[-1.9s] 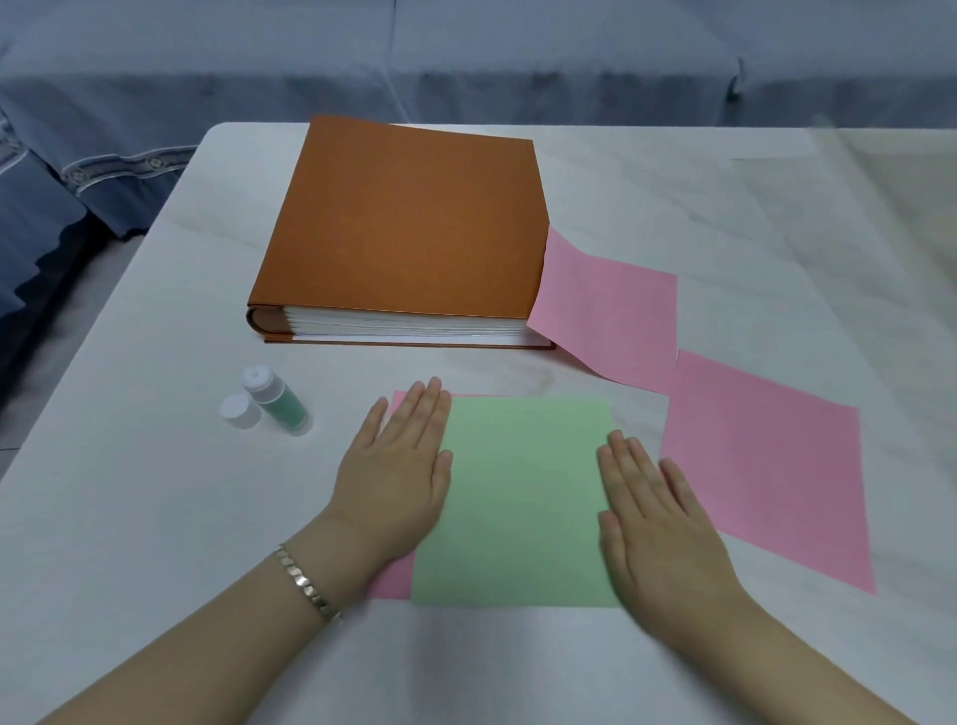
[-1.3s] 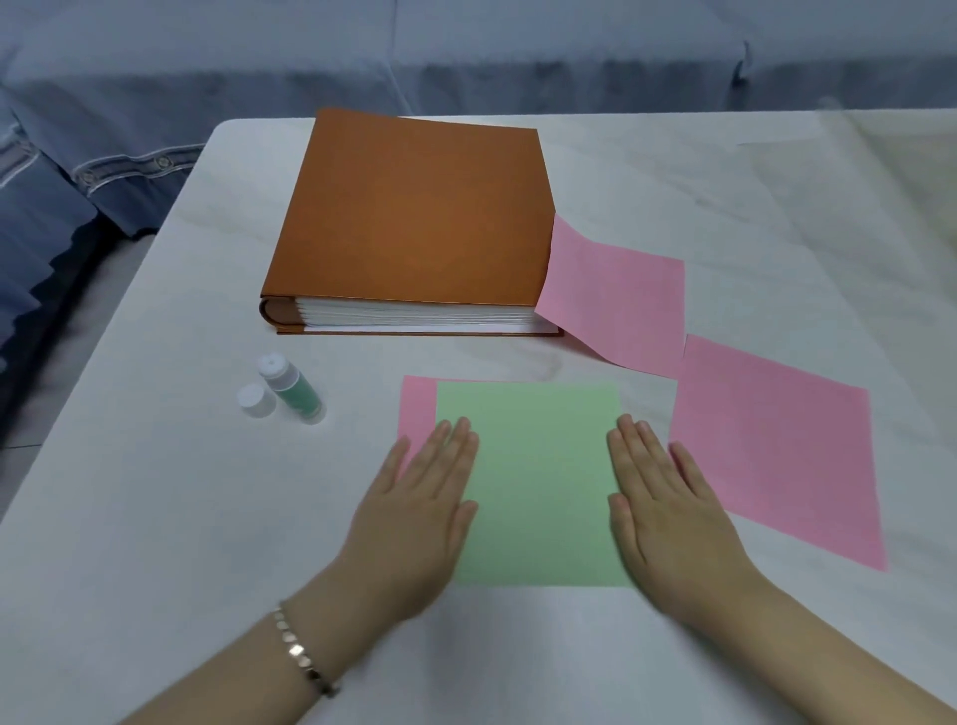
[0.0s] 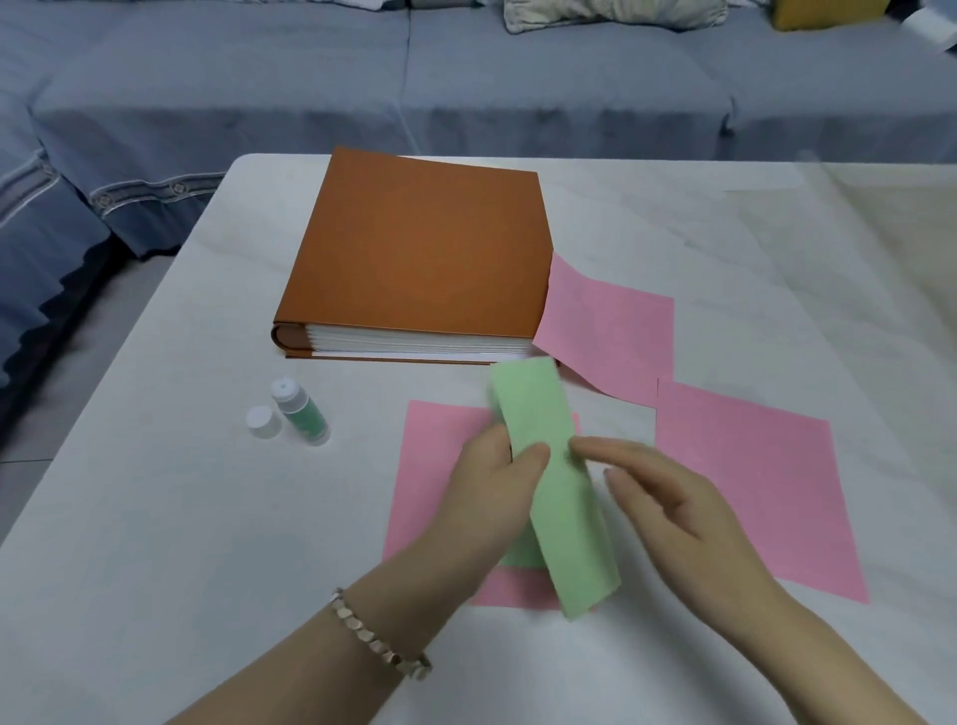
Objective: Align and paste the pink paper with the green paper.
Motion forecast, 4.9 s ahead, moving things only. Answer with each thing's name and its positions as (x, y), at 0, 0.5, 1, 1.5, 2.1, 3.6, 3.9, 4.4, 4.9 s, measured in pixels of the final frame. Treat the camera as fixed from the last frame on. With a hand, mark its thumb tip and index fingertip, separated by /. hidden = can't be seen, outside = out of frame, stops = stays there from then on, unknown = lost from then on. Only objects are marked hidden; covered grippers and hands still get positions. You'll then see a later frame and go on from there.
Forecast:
green paper sheet: (556, 486) (482, 517) (553, 602) stops
pink paper sheet: (755, 481) (755, 481) (755, 481) (755, 481) (755, 481) (753, 477) (691, 487) (531, 505) (485, 506)
left hand: (538, 443)/(566, 443) (416, 462)/(416, 411) (447, 464)/(441, 445) (446, 486)/(441, 436) (502, 511)/(497, 460) (520, 501)/(534, 498) (598, 456)/(609, 492) (449, 451)/(471, 449) (419, 453)/(410, 406)
right hand: (606, 466)/(563, 443) (532, 527)/(526, 493) (473, 478)/(472, 443) (538, 473)/(538, 429) (552, 470)/(553, 426) (669, 525)/(677, 504) (662, 529)/(644, 504) (623, 420)/(612, 422) (605, 386)/(602, 360)

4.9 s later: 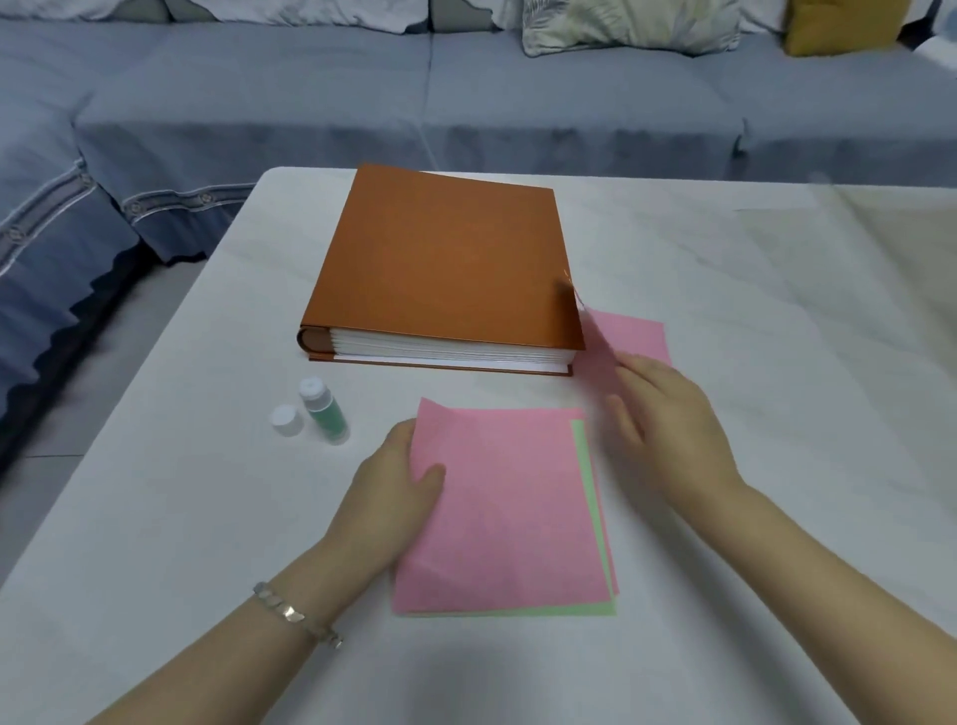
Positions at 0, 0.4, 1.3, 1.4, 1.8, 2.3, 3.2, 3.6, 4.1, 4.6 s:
pink paper sheet: (501, 508) (444, 610) (444, 610) (444, 610) (444, 610) hidden hidden hidden hidden hidden
pink paper sheet: (616, 347) (556, 383) (487, 490) (491, 480) (489, 490) (491, 505) stops
left hand: (435, 457)/(427, 411) (478, 396)/(477, 384) (414, 484)/(415, 442) (412, 489)/(423, 472) (413, 524)/(423, 493) (415, 541)/(426, 505) (411, 549)/(426, 507) stops
right hand: (618, 396)/(616, 371) (628, 399)/(636, 369) (560, 494)/(560, 475) (562, 490)/(562, 470) (566, 525)/(563, 475) (570, 535)/(563, 484) (572, 536)/(563, 485) (571, 535)/(562, 485) (571, 535)/(559, 485) (570, 522)/(559, 469)

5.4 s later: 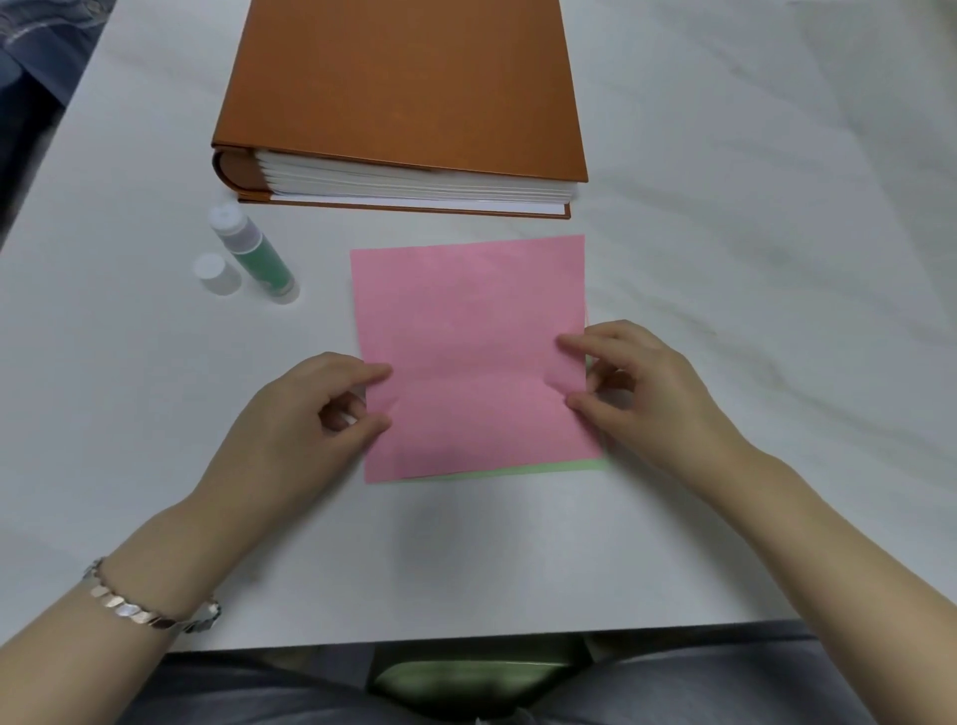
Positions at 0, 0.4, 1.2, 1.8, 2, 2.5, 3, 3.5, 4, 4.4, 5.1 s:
pink paper sheet: (476, 362) (474, 361) (474, 358) (470, 353) (493, 316) stops
left hand: (381, 421)/(397, 372) (382, 422)/(395, 374) (382, 423)/(396, 363) (467, 403)/(454, 355) (466, 389)/(446, 348) (511, 352)/(489, 317) (512, 360)/(493, 313) (509, 366)/(499, 309) (498, 341)/(497, 292) (394, 318)/(392, 280) (381, 333)/(395, 305)
right hand: (568, 393)/(549, 337) (569, 393)/(549, 336) (570, 392)/(548, 337) (556, 402)/(550, 356) (469, 387)/(484, 355) (547, 390)/(546, 356) (532, 321)/(543, 291) (549, 309)/(556, 295) (551, 307)/(559, 287) (548, 307)/(559, 287) (443, 352)/(444, 326)

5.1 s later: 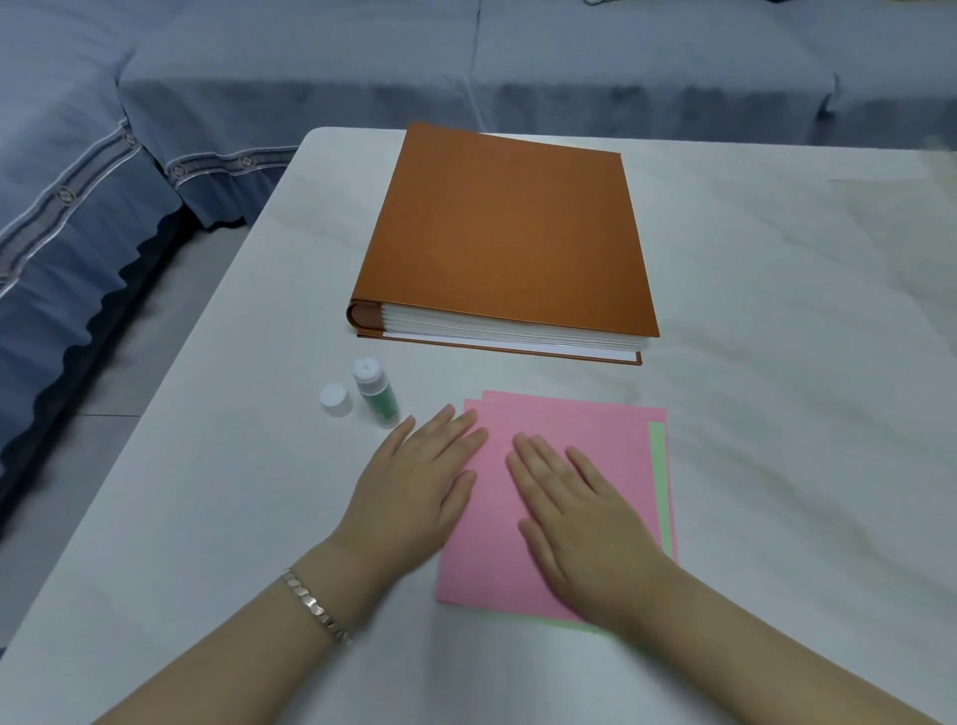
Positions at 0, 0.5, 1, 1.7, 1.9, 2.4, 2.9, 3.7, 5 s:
pink paper sheet: (538, 505) (538, 505) (546, 520) (553, 524) (553, 524) (559, 520) (634, 464) (573, 539) (573, 539)
left hand: (468, 469)/(478, 438) (454, 469)/(481, 424) (441, 464)/(474, 438) (480, 484)/(462, 462) (502, 498)/(507, 469) (576, 533)/(545, 501) (604, 451)/(649, 439) (526, 479)/(509, 461) (487, 469)/(472, 427)
right hand: (526, 493)/(521, 460) (522, 472)/(518, 446) (489, 554)/(454, 511) (618, 570)/(591, 513) (686, 502)/(664, 489) (627, 496)/(622, 524) (721, 423)/(719, 394) (546, 473)/(539, 457) (649, 487)/(664, 448)

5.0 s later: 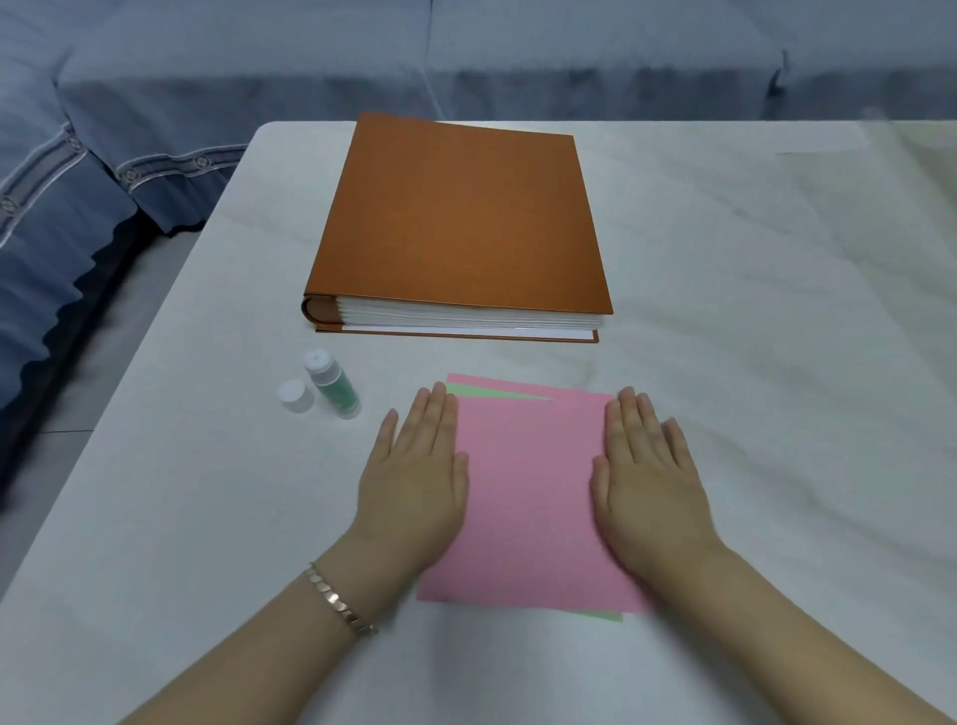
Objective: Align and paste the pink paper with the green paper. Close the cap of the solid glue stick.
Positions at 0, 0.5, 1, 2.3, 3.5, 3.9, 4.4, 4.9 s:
green and white glue stick: (332, 384) (332, 384) (332, 384) (500, 456) (509, 432) (531, 428) (523, 442) (530, 436)
left hand: (451, 450)/(437, 412) (451, 448)/(436, 408) (548, 504)/(534, 472) (532, 480)/(501, 434) (445, 376)/(454, 452) (501, 457)/(486, 420) (456, 419)/(490, 451) (505, 458)/(505, 442)
right hand: (608, 455)/(623, 419) (567, 486)/(567, 454) (603, 488)/(606, 454) (497, 434)/(499, 429) (481, 445)/(481, 426) (515, 430)/(511, 425) (489, 457)/(507, 436) (500, 448)/(513, 433)

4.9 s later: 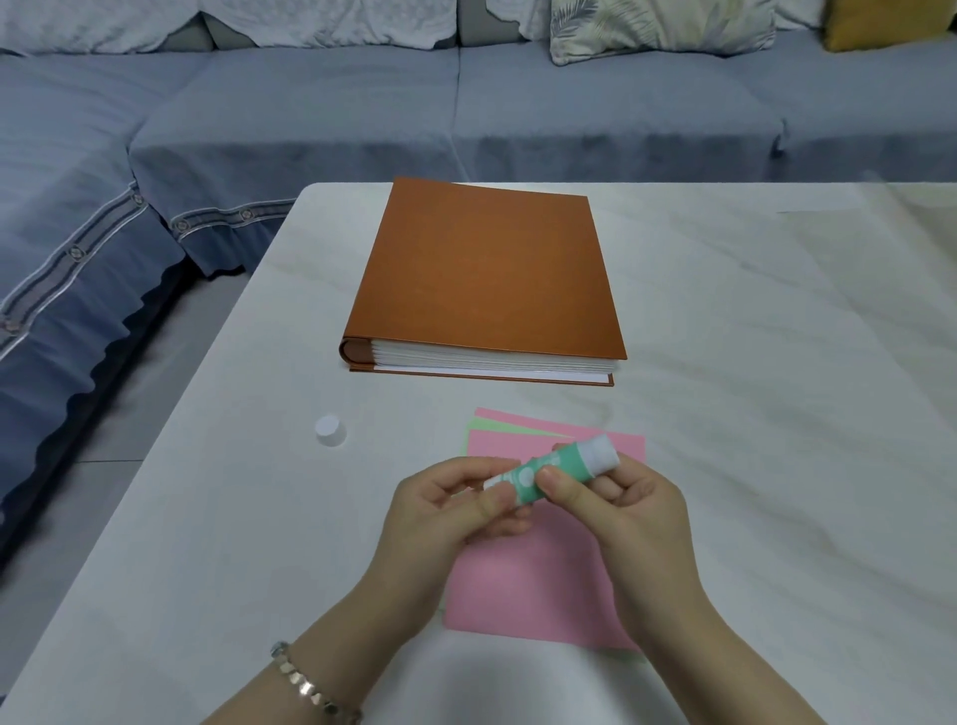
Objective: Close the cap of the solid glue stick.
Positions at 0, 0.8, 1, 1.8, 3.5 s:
green and white glue stick: (550, 471) (559, 473) (551, 472) (525, 494) (557, 494)
left hand: (528, 490)/(528, 475) (493, 454)/(514, 466) (525, 503)/(512, 474) (478, 473)/(494, 505) (515, 416)/(512, 451)
right hand: (524, 480)/(535, 466) (529, 478)/(540, 464) (528, 476)/(540, 478) (489, 508)/(511, 487) (520, 517)/(532, 508)

